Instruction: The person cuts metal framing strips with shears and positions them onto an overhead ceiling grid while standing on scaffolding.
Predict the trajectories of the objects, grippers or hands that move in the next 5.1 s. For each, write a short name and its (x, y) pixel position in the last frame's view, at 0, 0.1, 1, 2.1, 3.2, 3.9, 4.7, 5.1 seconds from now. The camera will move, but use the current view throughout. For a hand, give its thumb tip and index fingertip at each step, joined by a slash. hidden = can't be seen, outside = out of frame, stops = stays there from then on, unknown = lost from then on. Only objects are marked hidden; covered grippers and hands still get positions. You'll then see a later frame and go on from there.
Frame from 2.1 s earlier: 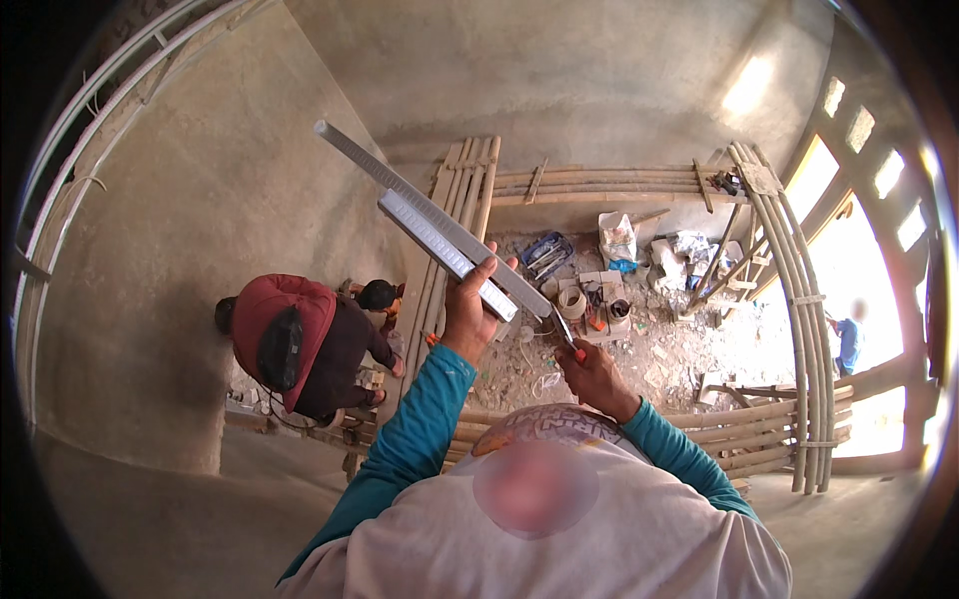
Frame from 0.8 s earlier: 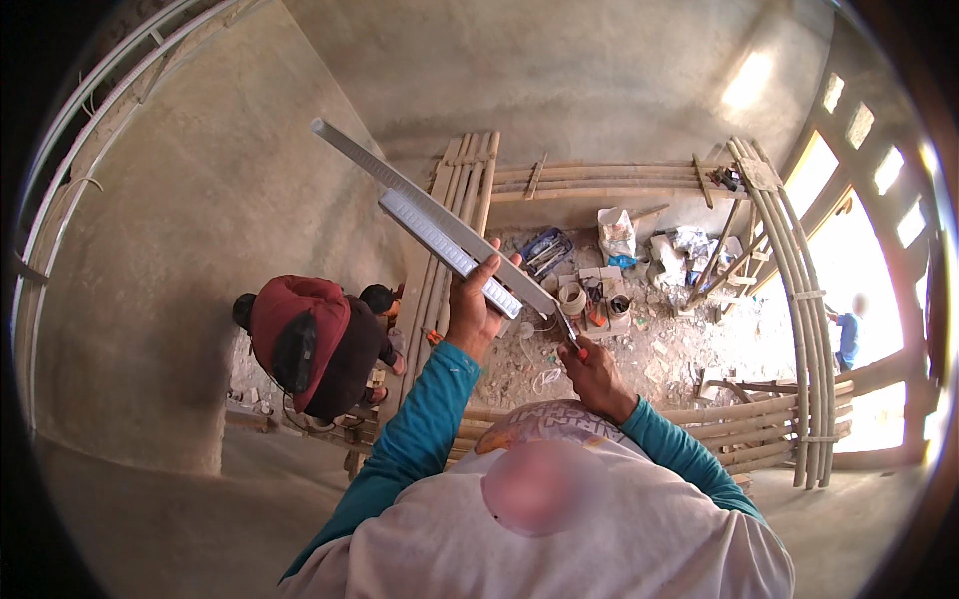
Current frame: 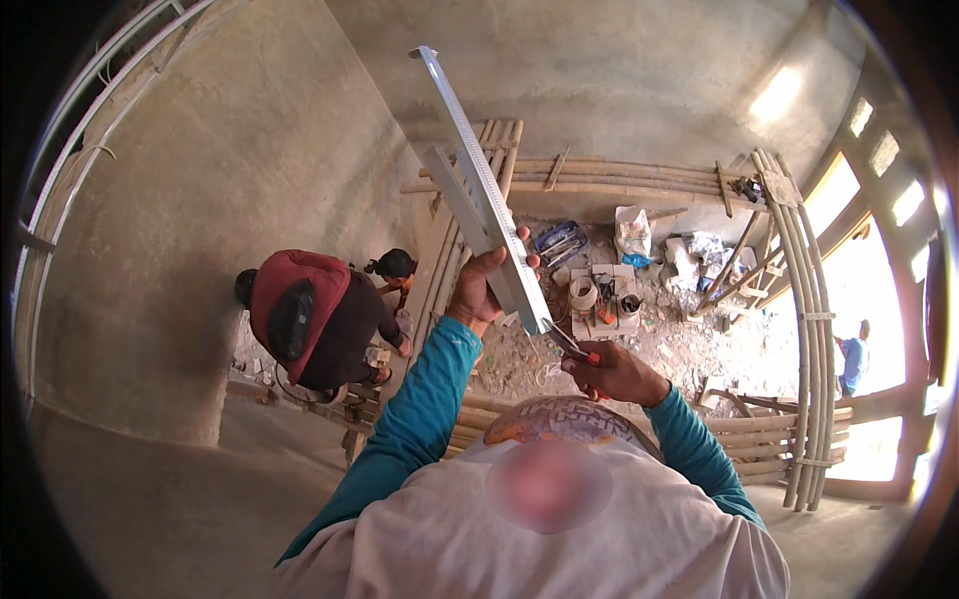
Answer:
long metal framing strip: (482, 183) (477, 183) (475, 191) (450, 204) (461, 207) (454, 215) (466, 211) (467, 214)
short metal framing strip: (468, 222) (463, 222) (461, 229) (459, 238) (451, 241) (443, 254) (452, 251) (453, 251)
red-handled shears: (575, 349) (576, 348) (568, 352) (584, 326) (576, 360) (562, 368) stops
left hand: (502, 251)/(508, 217) (496, 250)/(502, 213) (492, 252)/(499, 219) (507, 249)/(487, 223) (488, 261)/(491, 231) (478, 276)/(483, 233) (488, 273)/(492, 234) (488, 273)/(493, 238)
right hand: (568, 367)/(579, 379) (569, 365)/(580, 377) (561, 366)/(574, 371) (574, 351)/(585, 353) (567, 389)/(570, 378) (552, 396)/(559, 392) stops

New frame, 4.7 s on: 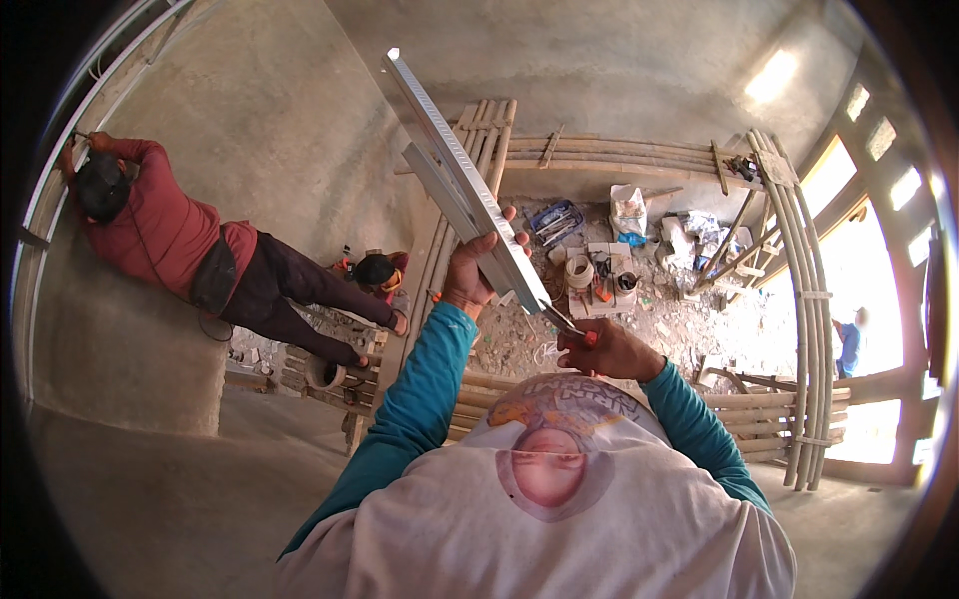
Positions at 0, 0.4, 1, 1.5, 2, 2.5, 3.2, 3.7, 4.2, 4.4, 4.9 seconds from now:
long metal framing strip: (468, 175) (469, 178) (470, 209) (484, 213) (475, 192) (419, 151) (471, 140) (516, 237) (526, 281) (543, 306) (540, 299)
short metal framing strip: (454, 216) (455, 215) (454, 224) (465, 221) (461, 203) (472, 197) (515, 194) (492, 227) (504, 270) (515, 294) (511, 285)
red-handled shears: (574, 329) (574, 329) (615, 305) (589, 309) (584, 304) (585, 304) (609, 314) (611, 327) (603, 340) (603, 323) (593, 317)
left hand: (492, 236)/(494, 199) (492, 236)/(496, 203) (490, 230)/(495, 219) (507, 224)/(502, 216) (522, 217)/(500, 206) (537, 217)/(493, 204) (558, 236)/(527, 217) (541, 237)/(529, 234) (540, 274)/(540, 282) (543, 285)/(544, 296) (538, 270)/(537, 280)
right hand: (567, 361)/(571, 354) (565, 361)/(572, 354) (597, 330)/(605, 325) (583, 325)/(594, 326) (576, 324)/(579, 336) (574, 317)/(581, 323) (587, 291)/(576, 301) (602, 350)/(610, 348) (598, 365)/(609, 360) (594, 341)/(604, 334) (591, 323)/(602, 320)

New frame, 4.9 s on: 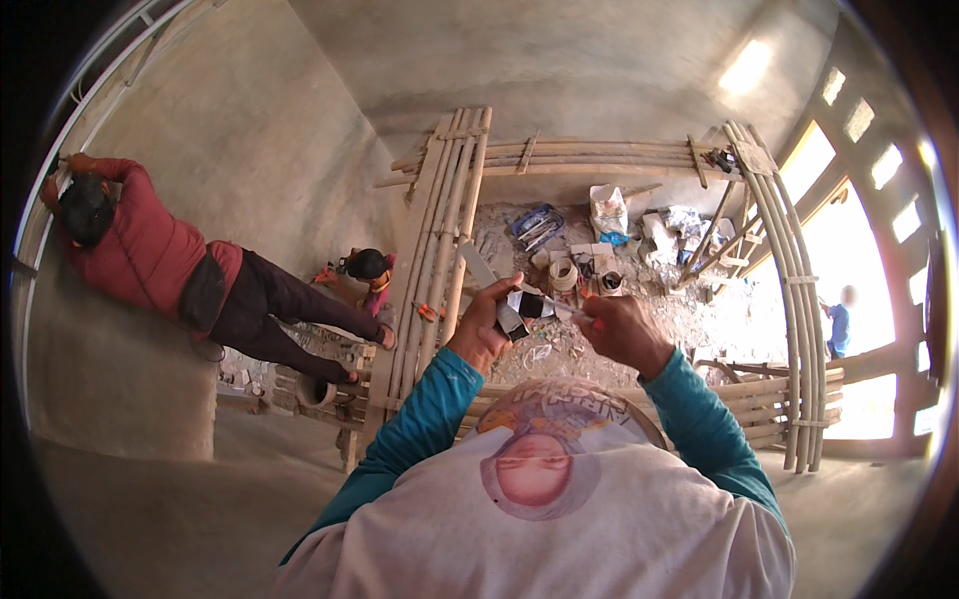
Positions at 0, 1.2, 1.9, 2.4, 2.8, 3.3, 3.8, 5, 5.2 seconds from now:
long metal framing strip: (523, 301) (511, 215) (488, 221) (489, 216) (498, 213) (500, 213) (502, 219) (550, 279) (549, 282)
short metal framing strip: (493, 289) (505, 239) (494, 248) (495, 242) (500, 237) (503, 238) (505, 242) (509, 269) (510, 273)
red-handled shears: (577, 314) (632, 290) (621, 281) (631, 279) (625, 271) (625, 266) (622, 265) (618, 247) (612, 255)
left hand: (518, 273)/(519, 283) (554, 226)/(541, 211) (547, 231)/(530, 214) (545, 224)/(531, 209) (539, 217)/(534, 206) (544, 219)/(535, 207) (542, 221)/(539, 212) (528, 262)/(536, 263) (528, 266)/(537, 267)
right hand: (576, 321)/(586, 317) (604, 303)/(613, 299) (594, 292)/(605, 292) (589, 286)/(604, 296) (588, 288)/(608, 291) (590, 284)/(611, 285) (588, 286)/(602, 287) (596, 286)/(599, 279) (592, 294)/(593, 280)

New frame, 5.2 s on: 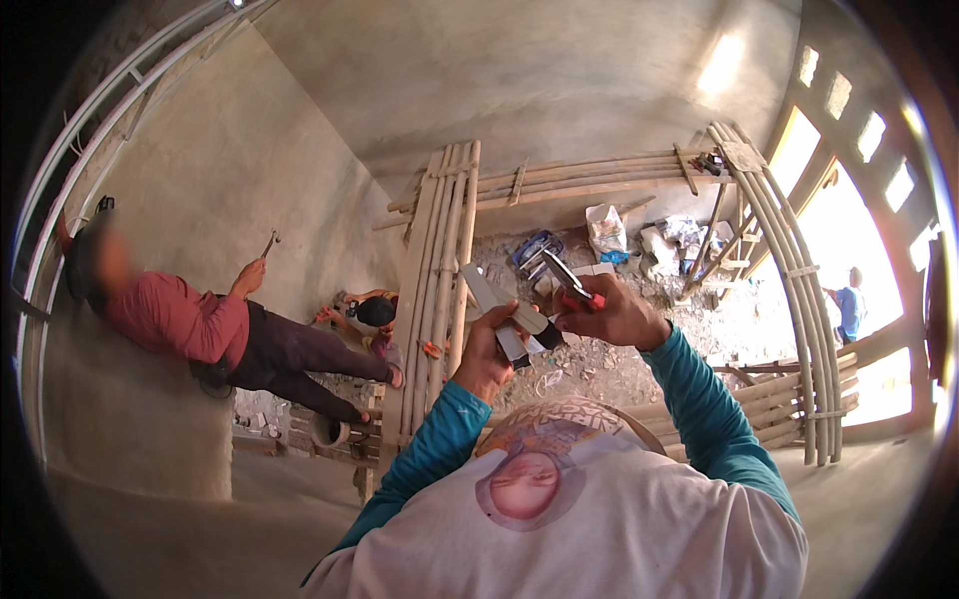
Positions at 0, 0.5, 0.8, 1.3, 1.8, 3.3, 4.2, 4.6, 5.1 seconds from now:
long metal framing strip: (526, 317) (525, 306) (498, 337) (482, 328) (467, 320) hidden hidden hidden hidden
short metal framing strip: (493, 311) (486, 322) (492, 375) (435, 391) (429, 376) hidden hidden hidden hidden
red-handled shears: (578, 288) (584, 267) (527, 314) (507, 328) (485, 337) hidden hidden hidden hidden
left hand: (508, 303)/(519, 303) (501, 304)/(510, 306) (481, 332)/(507, 333) (423, 387)/(446, 385) (460, 393)/(434, 381) unknown
right hand: (561, 328)/(563, 314) (566, 302)/(551, 282) (521, 354)/(506, 328) (490, 355)/(486, 326) (460, 361)/(462, 351) (509, 380)/(499, 394) (511, 398)/(500, 407) (513, 399)/(502, 406) (502, 391)/(491, 395)

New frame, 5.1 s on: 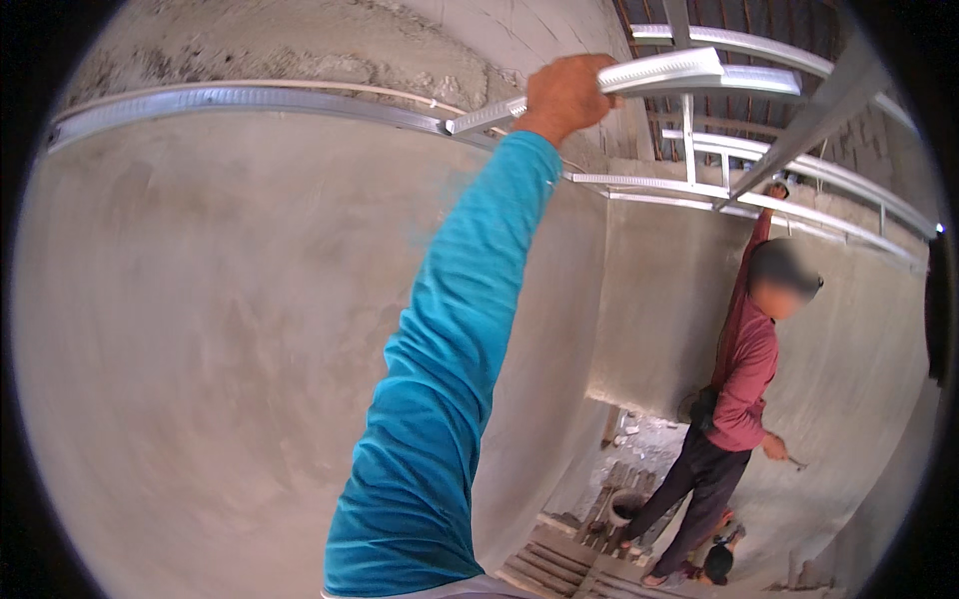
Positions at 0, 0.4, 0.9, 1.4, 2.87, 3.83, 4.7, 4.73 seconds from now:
short metal framing strip: (632, 73) (637, 74) (640, 71) (591, 78) (590, 90) (607, 96) stops
red-handled shears: hidden hidden hidden hidden hidden (853, 389) (689, 104) (694, 102)
left hand: (624, 104)/(612, 77) (625, 102)/(621, 81) (621, 100)/(616, 73) (579, 112)/(573, 76) (576, 114)/(574, 82) (582, 112)/(582, 90) stops
right hand: outside outside outside outside outside (835, 398)/(850, 349) (707, 120)/(721, 100) (711, 124)/(723, 102)

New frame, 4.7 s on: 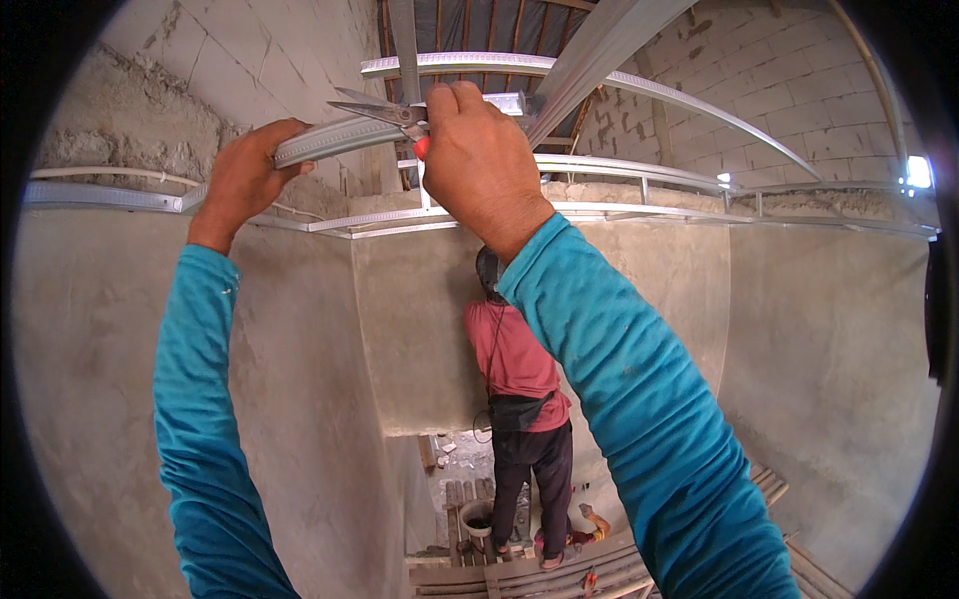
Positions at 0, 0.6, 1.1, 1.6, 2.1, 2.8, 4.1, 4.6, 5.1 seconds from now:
long metal framing strip: (352, 138) (353, 147) (346, 148) (334, 158) (347, 153) (345, 153) stops
short metal framing strip: (333, 139) (350, 155) (344, 149) (344, 155) (363, 171) (370, 169) (345, 388) (472, 545) (538, 518)
red-handled shears: (409, 126) (428, 183) (568, 158) (532, 166) (518, 201) (516, 165) (601, 440) (616, 558) hidden
left hand: (304, 161)/(306, 136) (317, 173)/(326, 141) (315, 173)/(325, 143) (315, 169)/(337, 139) (323, 174)/(368, 133) (344, 166)/(385, 131) (351, 417)/(327, 387) (471, 576)/(463, 566) (528, 561)/(526, 548)
right hand: (428, 144)/(441, 120) (446, 185)/(456, 165) (547, 178)/(549, 182) (530, 188)/(533, 189) (512, 230)/(518, 209) (506, 191)/(511, 192) (579, 461)/(583, 455) (599, 573)/(599, 570) (616, 579)/(619, 574)

